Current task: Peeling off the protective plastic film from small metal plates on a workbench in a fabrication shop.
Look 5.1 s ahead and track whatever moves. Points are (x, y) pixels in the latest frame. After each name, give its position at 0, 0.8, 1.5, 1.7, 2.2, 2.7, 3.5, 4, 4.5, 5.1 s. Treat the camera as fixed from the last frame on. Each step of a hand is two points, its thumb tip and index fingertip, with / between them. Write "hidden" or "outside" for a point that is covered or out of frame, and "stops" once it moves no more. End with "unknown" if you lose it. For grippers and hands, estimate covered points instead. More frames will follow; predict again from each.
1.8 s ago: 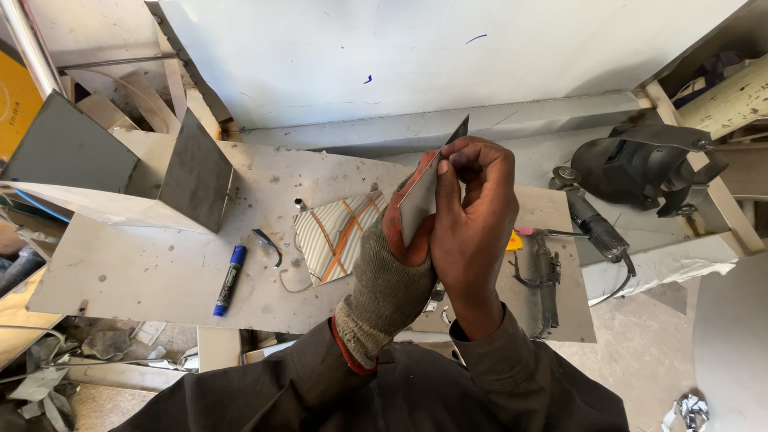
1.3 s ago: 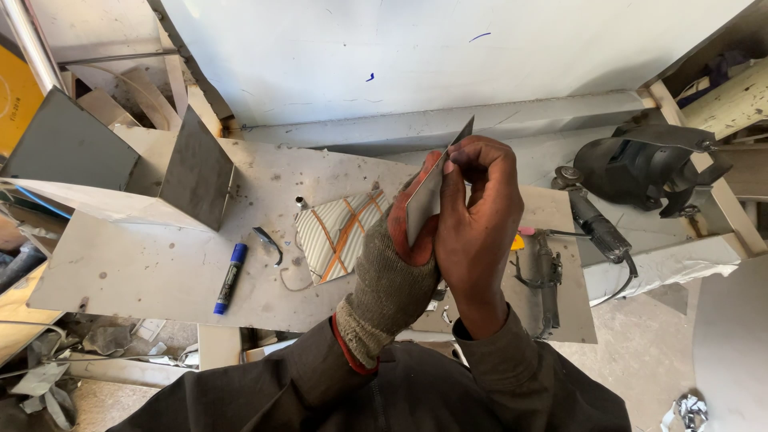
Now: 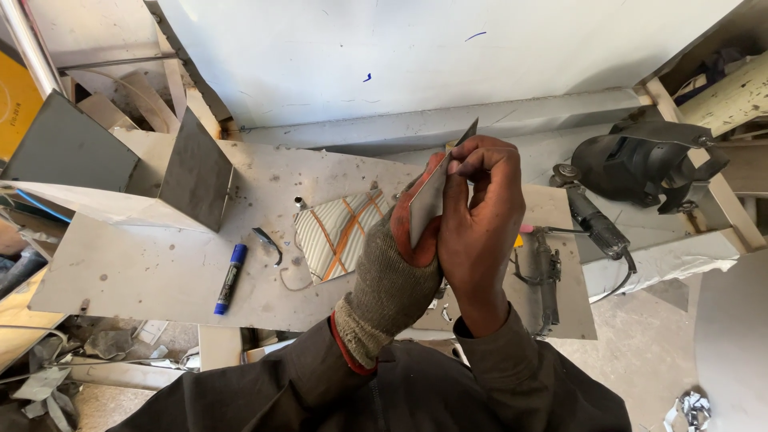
small film-covered metal plate: (436, 188) (448, 192) (444, 190) (447, 191) (448, 191) (445, 189) (448, 190) (421, 204) (429, 194) (414, 182)
left hand: (474, 201)/(444, 155) (467, 220)/(437, 166) (464, 213)/(433, 176) (458, 200)/(438, 166) (451, 208)/(433, 175) (444, 204)/(429, 188) (453, 211)/(433, 175) (439, 213)/(405, 195) (431, 210)/(400, 182) (432, 198)/(397, 181)
right hand: (464, 161)/(465, 179) (473, 162)/(496, 174) (470, 163)/(478, 156) (472, 162)/(475, 165) (473, 173)/(466, 178) (467, 166)/(500, 154) (467, 169)/(496, 163) (463, 168)/(499, 169) (449, 167)/(474, 152) (441, 169)/(465, 148)

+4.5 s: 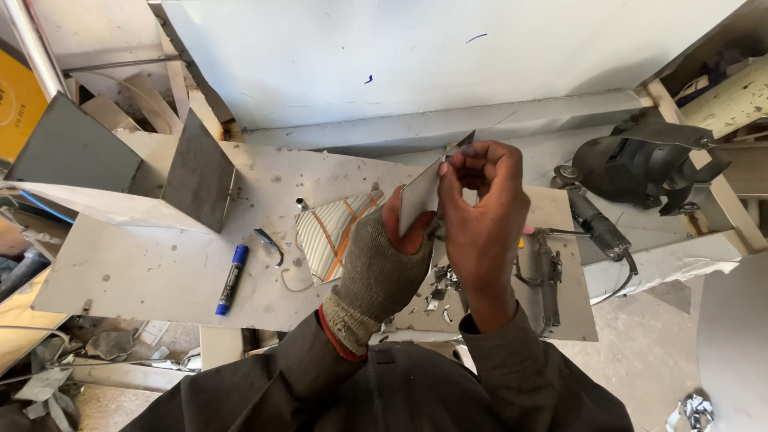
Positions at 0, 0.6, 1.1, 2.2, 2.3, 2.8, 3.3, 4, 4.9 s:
small film-covered metal plate: (428, 192) (414, 180) (418, 181) (416, 172) (416, 173) (421, 174) (417, 167) (384, 166) (396, 169)
left hand: (431, 207)/(400, 180) (432, 196)/(397, 179) (425, 191)/(394, 184) (429, 192)/(401, 156) (429, 192)/(402, 153) (422, 193)/(409, 147) (423, 187)/(403, 170) (401, 178)/(376, 169) (398, 190)/(371, 165)
right hand: (449, 164)/(473, 149) (440, 166)/(464, 145) (432, 173)/(460, 165) (436, 156)/(432, 156) (438, 155)/(434, 153) (437, 161)/(436, 162) (441, 161)/(446, 164) (399, 141)/(403, 134) (420, 134)/(417, 139)

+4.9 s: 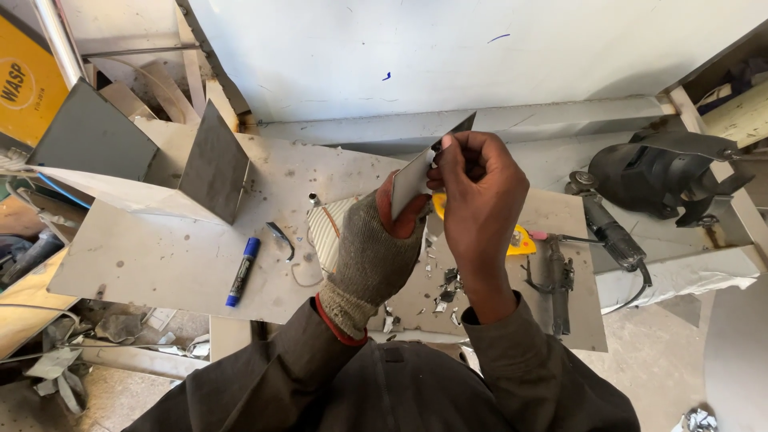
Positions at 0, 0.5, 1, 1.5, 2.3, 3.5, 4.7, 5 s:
small film-covered metal plate: (421, 173) (424, 172) (427, 175) (433, 182) (437, 184) (437, 180) (419, 280) (401, 289)
left hand: (421, 193)/(394, 167) (439, 198)/(411, 164) unknown
right hand: (450, 139)/(446, 143) (451, 139)/(452, 140) (462, 143)/(462, 142) (474, 144)/(468, 146) (480, 144)/(483, 138) (453, 166)/(473, 148) (434, 216)/(439, 224) (412, 233)/(423, 236)

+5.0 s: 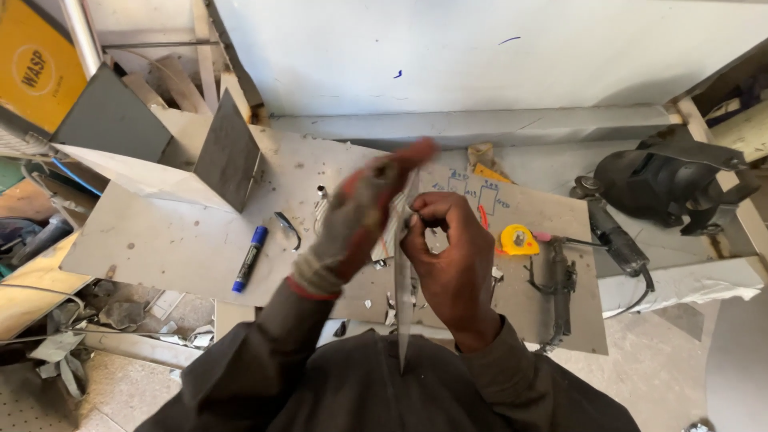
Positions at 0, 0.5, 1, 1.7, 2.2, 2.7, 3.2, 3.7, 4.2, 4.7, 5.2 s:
small film-covered metal plate: (406, 270) (404, 284) (402, 284) (408, 292) (408, 294) (411, 286) (400, 273) (402, 285) (403, 289) (397, 287) (392, 291)
left hand: (392, 172)/(415, 150) (403, 180)/(431, 159) (403, 185)/(438, 171) (402, 178)/(452, 167) (391, 175)/(452, 172) (405, 171)/(458, 197) (422, 170)/(417, 169) (442, 183)/(438, 178) (439, 186)/(449, 188) (419, 190)/(434, 183) (420, 192)/(423, 193)
right hand: (418, 217)/(428, 219) (414, 227)/(423, 219) (407, 231)/(402, 231) (425, 247)/(419, 245) (425, 246)/(415, 244) (408, 222)/(403, 233) (411, 237)/(415, 257) (440, 262)/(447, 289) (517, 347)/(516, 367) (488, 306)/(475, 275) (409, 343)/(405, 333)

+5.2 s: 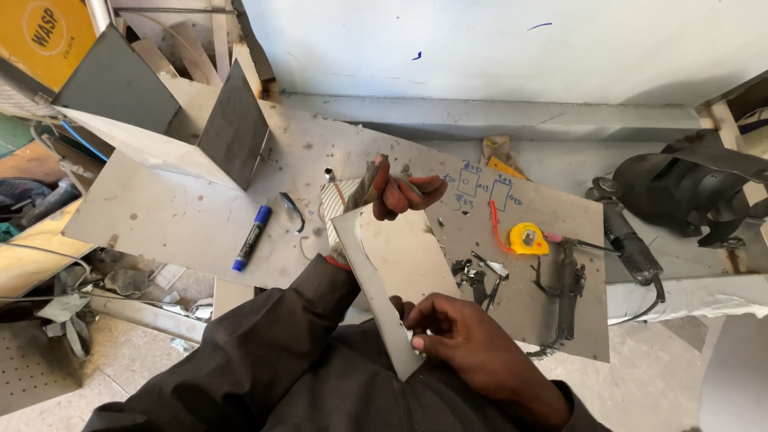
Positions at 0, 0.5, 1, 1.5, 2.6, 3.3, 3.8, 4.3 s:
left hand: (434, 180)/(437, 182) (428, 178)/(423, 182) (421, 176)/(441, 180) (405, 169)/(438, 188) (402, 168)/(433, 178) (433, 169)/(418, 171) (423, 165)/(431, 177) (382, 154)/(400, 206)
right hand: (410, 338)/(408, 327) (410, 321)/(413, 305) (400, 340)/(402, 341) (407, 329)/(408, 335) (385, 318)/(400, 322) (391, 306)/(384, 307) (438, 271)/(426, 260) (368, 242)/(376, 227)

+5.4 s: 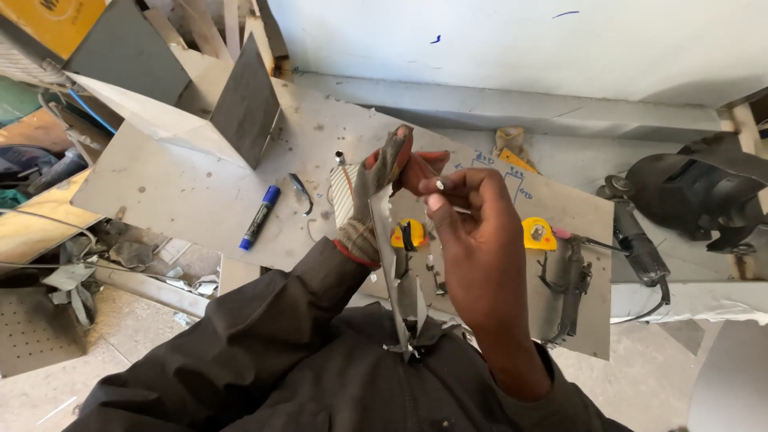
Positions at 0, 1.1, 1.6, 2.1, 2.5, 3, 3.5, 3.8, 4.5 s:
left hand: (377, 154)/(437, 164) (414, 144)/(444, 177) (414, 131)/(451, 155) (405, 167)/(433, 175) (395, 176)/(424, 184) (405, 173)/(436, 180) (397, 172)/(430, 180) (402, 162)/(436, 171) (400, 163)/(439, 172)
right hand: (420, 206)/(425, 197) (407, 232)/(426, 214) (405, 212)/(434, 204) (474, 159)/(482, 147) (399, 192)/(402, 173) (420, 167)/(423, 160) (384, 230)/(394, 205) (391, 253)/(405, 225) (385, 246)/(384, 246)

